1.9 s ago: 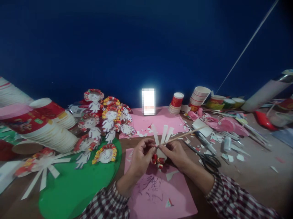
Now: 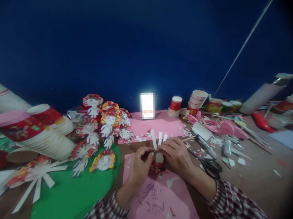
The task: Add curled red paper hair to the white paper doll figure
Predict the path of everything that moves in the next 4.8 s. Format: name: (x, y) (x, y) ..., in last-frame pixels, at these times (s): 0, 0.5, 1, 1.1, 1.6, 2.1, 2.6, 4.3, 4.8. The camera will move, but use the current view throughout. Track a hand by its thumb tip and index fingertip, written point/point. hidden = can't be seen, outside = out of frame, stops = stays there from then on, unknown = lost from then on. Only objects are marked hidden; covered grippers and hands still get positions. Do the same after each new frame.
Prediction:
paper cup cutout with white strips and red curls: (159, 156) (159, 156) (159, 156) (158, 156) (155, 153) (156, 153) (157, 155) (156, 162) (155, 164)
thin wooden stick: (180, 141) (180, 142) (180, 141) (180, 139) (177, 145) (177, 154) (176, 158) (174, 162) (173, 164)
left hand: (153, 153)/(154, 150) (153, 153)/(155, 151) (152, 152)/(154, 151) (152, 152)/(154, 151) (150, 148)/(149, 145) (152, 149)/(149, 145) (152, 149)/(149, 141) unknown
right hand: (163, 151)/(159, 149) (163, 151)/(159, 149) (164, 149)/(160, 148) (164, 148)/(161, 148) (165, 151)/(161, 145) (164, 156)/(156, 147) (165, 158)/(157, 151) (166, 167)/(165, 172) (166, 170)/(165, 175)

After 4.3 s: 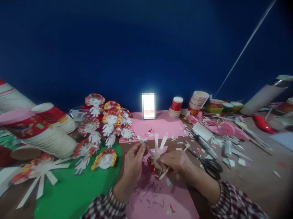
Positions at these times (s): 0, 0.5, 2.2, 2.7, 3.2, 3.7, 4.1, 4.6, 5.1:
paper cup cutout with white strips and red curls: (157, 161) (156, 163) (161, 180) (160, 181) (161, 181) (161, 182) stops
thin wooden stick: (174, 162) (174, 163) (181, 150) (182, 148) (181, 147) (181, 148) (181, 149) (183, 152) (183, 151)
right hand: (167, 167)/(166, 171) (167, 169)/(166, 174) (166, 150)/(162, 147) (165, 152)/(159, 149) (164, 153)/(160, 150) (164, 154)/(158, 151) (163, 154)/(158, 149) (163, 155)/(157, 152) (163, 156)/(157, 153)

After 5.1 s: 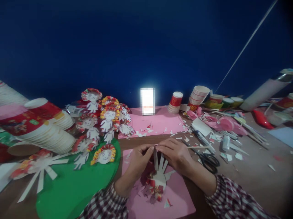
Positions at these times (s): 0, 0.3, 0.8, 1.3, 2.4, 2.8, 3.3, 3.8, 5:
left hand: (154, 147)/(157, 149) (154, 147)/(156, 151) (155, 148)/(157, 149) (155, 149)/(157, 149) (156, 149)/(159, 150) (156, 150)/(158, 151) (156, 150)/(158, 152) (156, 151)/(158, 151) (156, 151)/(156, 154)

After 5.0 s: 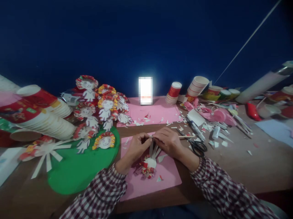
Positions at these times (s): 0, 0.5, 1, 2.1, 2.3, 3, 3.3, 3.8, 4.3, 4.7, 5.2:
paper cup cutout with white strips and red curls: (151, 162) (150, 162) (152, 159) (151, 157) (151, 157) (150, 157) (152, 156) (152, 155) stops
left hand: (152, 139)/(152, 142) (151, 136)/(152, 140) (152, 137)/(153, 138) (151, 138)/(154, 134) (151, 139)/(154, 140) (151, 136)/(153, 139) (152, 136)/(153, 137) (152, 137)/(152, 132) (152, 135)/(154, 136) (152, 134)/(152, 141) (152, 135)/(152, 140)

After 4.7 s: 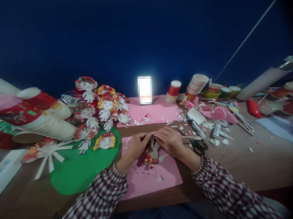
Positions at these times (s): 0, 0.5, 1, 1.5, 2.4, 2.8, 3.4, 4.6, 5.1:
paper cup cutout with white strips and red curls: (153, 153) (153, 153) (154, 151) (154, 149) (154, 149) (155, 149) (154, 150) (154, 147) (154, 146)
left hand: (152, 134)/(152, 141) (152, 135)/(152, 140) (152, 136)/(153, 136) (152, 136)/(151, 131) (152, 137)/(154, 138) (152, 135)/(152, 142) (152, 135)/(154, 139) (152, 137)/(152, 131) (151, 138)/(154, 136)

